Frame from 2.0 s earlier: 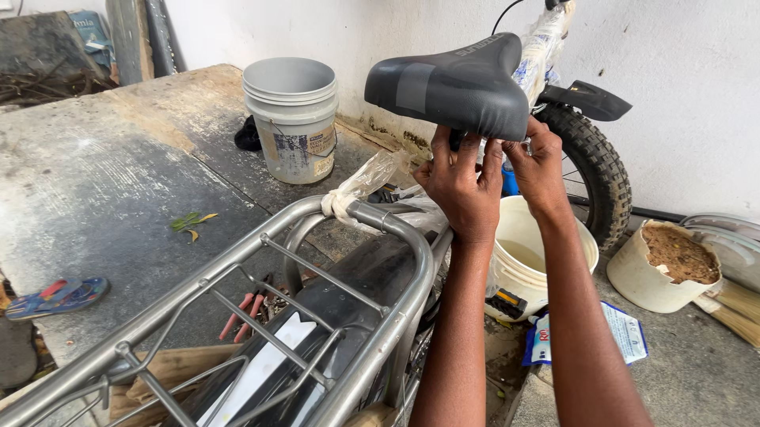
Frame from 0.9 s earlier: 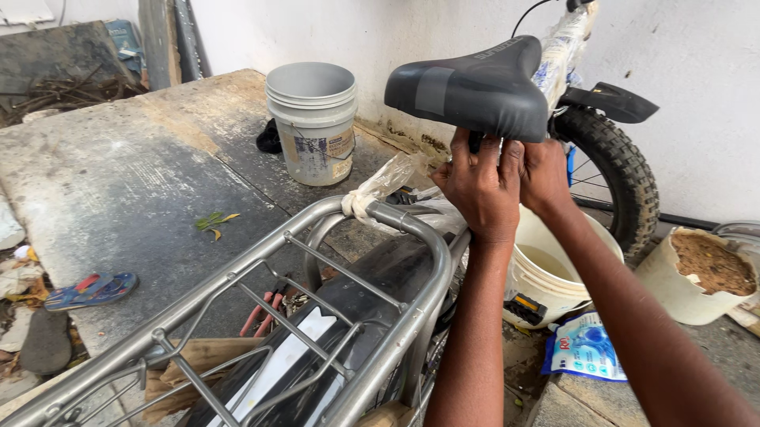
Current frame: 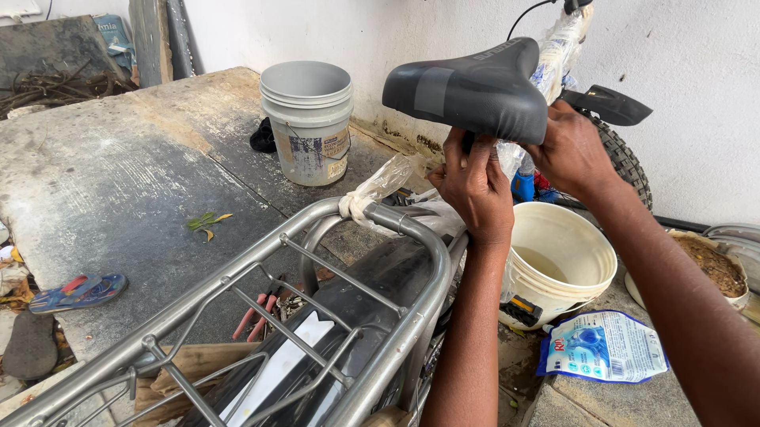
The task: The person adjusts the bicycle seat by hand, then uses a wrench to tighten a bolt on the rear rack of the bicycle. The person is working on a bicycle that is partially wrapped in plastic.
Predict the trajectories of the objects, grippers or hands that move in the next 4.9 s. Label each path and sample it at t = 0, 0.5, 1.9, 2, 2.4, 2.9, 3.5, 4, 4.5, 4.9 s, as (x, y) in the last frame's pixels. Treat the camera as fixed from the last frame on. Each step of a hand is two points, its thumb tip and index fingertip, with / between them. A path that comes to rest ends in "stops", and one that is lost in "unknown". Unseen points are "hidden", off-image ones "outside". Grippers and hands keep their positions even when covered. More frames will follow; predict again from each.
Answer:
left hand: (496, 142)/(498, 126) (499, 142)/(498, 122) (523, 138)/(453, 117) (523, 140)/(458, 116) (524, 139)/(462, 123) (519, 138)/(472, 131) (522, 139)/(476, 130) (514, 139)/(482, 120) (516, 138)/(485, 118) (510, 138)/(490, 129)
right hand: (516, 137)/(532, 139) (511, 135)/(522, 132) (510, 132)/(512, 135) (506, 131)/(512, 139) (510, 133)/(515, 134) (514, 126)/(527, 128) (508, 136)/(515, 129) (513, 128)/(526, 140) (516, 132)/(523, 133) (511, 134)/(522, 132)

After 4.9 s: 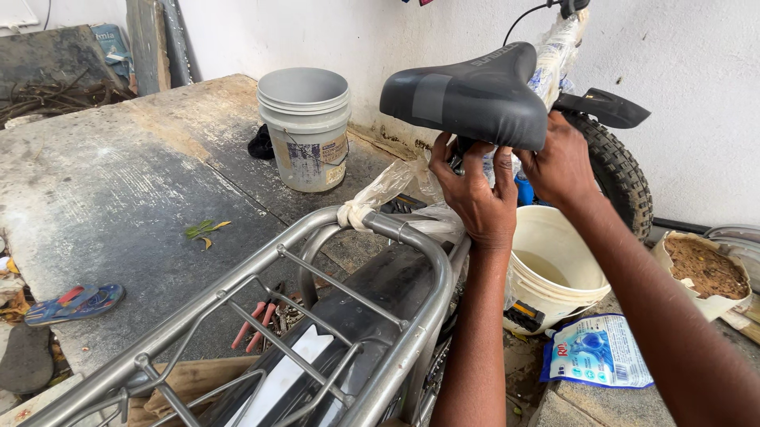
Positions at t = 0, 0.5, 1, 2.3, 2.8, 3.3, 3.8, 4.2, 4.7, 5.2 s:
left hand: (512, 145)/(491, 136) (511, 147)/(495, 135) (521, 152)/(495, 132) (519, 147)/(496, 133) (533, 153)/(492, 136) (523, 148)/(460, 134) (536, 154)/(478, 137) (526, 151)/(501, 131) (526, 148)/(500, 126) (521, 145)/(501, 124)
right hand: (511, 140)/(523, 138) (517, 147)/(538, 150) (522, 150)/(541, 147) (516, 141)/(517, 132) (502, 139)/(509, 136) stops

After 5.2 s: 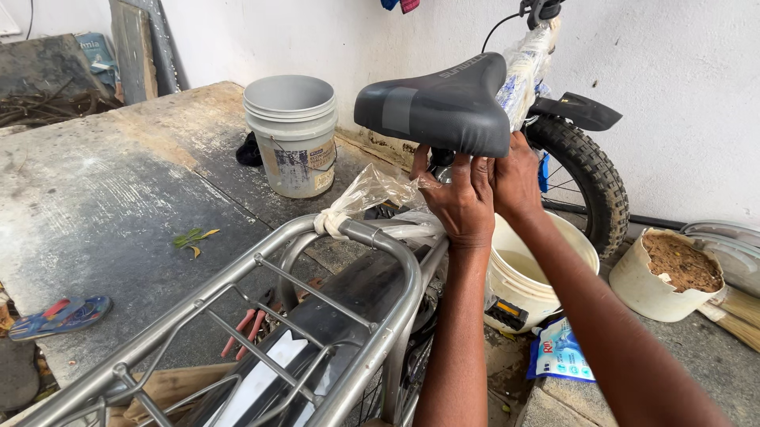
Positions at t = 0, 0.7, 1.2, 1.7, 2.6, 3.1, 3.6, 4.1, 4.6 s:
left hand: (488, 154)/(469, 135) (489, 154)/(464, 136) (489, 154)/(455, 144) (499, 159)/(453, 161) (492, 149)/(452, 165) (494, 158)/(448, 147) (498, 158)/(456, 142) (487, 151)/(453, 153) (488, 156)/(458, 145)
right hand: (478, 146)/(486, 146) (481, 153)/(484, 143) (482, 149)/(488, 147) (484, 150)/(491, 151) (493, 146)/(504, 136) (484, 148)/(490, 141) (497, 146)/(509, 145) (485, 146)/(490, 139) (480, 148)/(489, 139)

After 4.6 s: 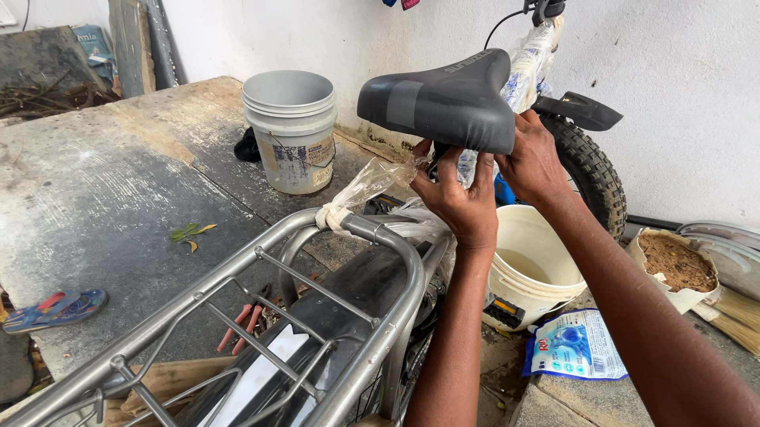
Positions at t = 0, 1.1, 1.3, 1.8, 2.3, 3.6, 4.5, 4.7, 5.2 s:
left hand: (492, 151)/(462, 140) (486, 151)/(470, 133) (476, 151)/(469, 139) (477, 153)/(471, 140) (474, 152)/(470, 140) (464, 149)/(462, 141) stops
right hand: (484, 143)/(493, 135) (492, 151)/(500, 135) (495, 142)/(500, 135) (506, 134)/(513, 122) (514, 143)/(507, 121) (503, 145)/(505, 132) (499, 144)/(498, 143) (499, 145)/(500, 141) (494, 148)/(500, 150)

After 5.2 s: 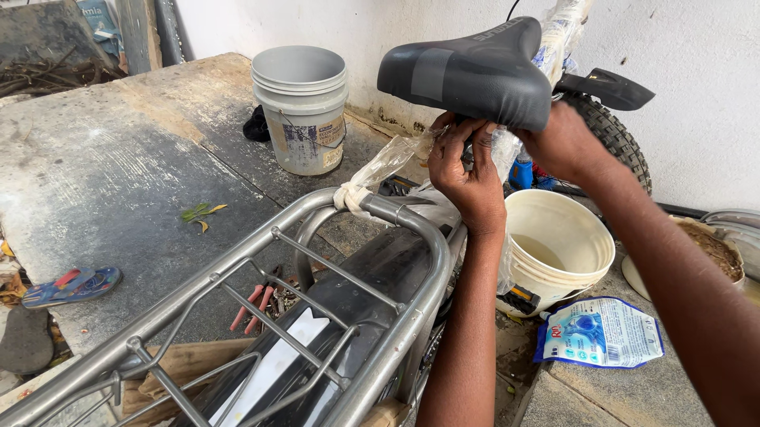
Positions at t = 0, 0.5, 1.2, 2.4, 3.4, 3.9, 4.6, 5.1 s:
small metal wrench: hidden hidden hidden hidden hidden (558, 98) (583, 95) hidden
right hand: (515, 129)/(521, 131) (502, 128)/(502, 120) (516, 129)/(522, 126) (514, 131)/(520, 121) (536, 128)/(534, 123) (511, 127)/(522, 119) (536, 122)/(544, 124) (513, 131)/(518, 123)

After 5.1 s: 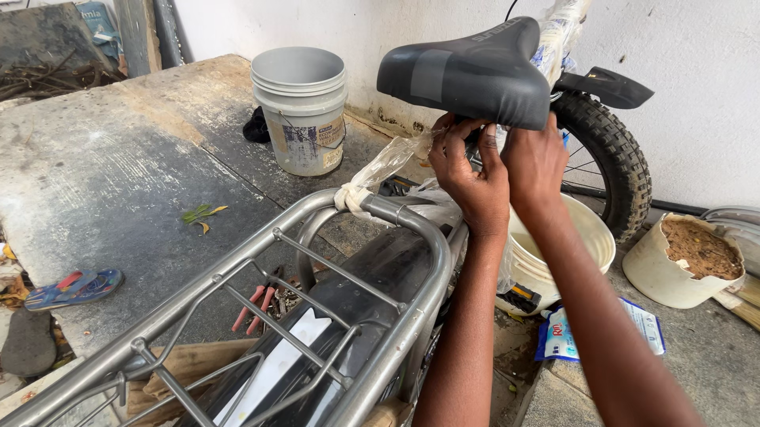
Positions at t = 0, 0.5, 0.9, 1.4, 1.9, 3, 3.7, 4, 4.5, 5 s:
right hand: (513, 132)/(518, 124) (502, 133)/(521, 128) (505, 130)/(511, 130) (516, 123)/(525, 115) (512, 119)/(520, 118) (533, 130)/(526, 128) (500, 128)/(516, 129) (503, 134)/(521, 138) (514, 134)/(532, 126) (527, 136)/(531, 138)

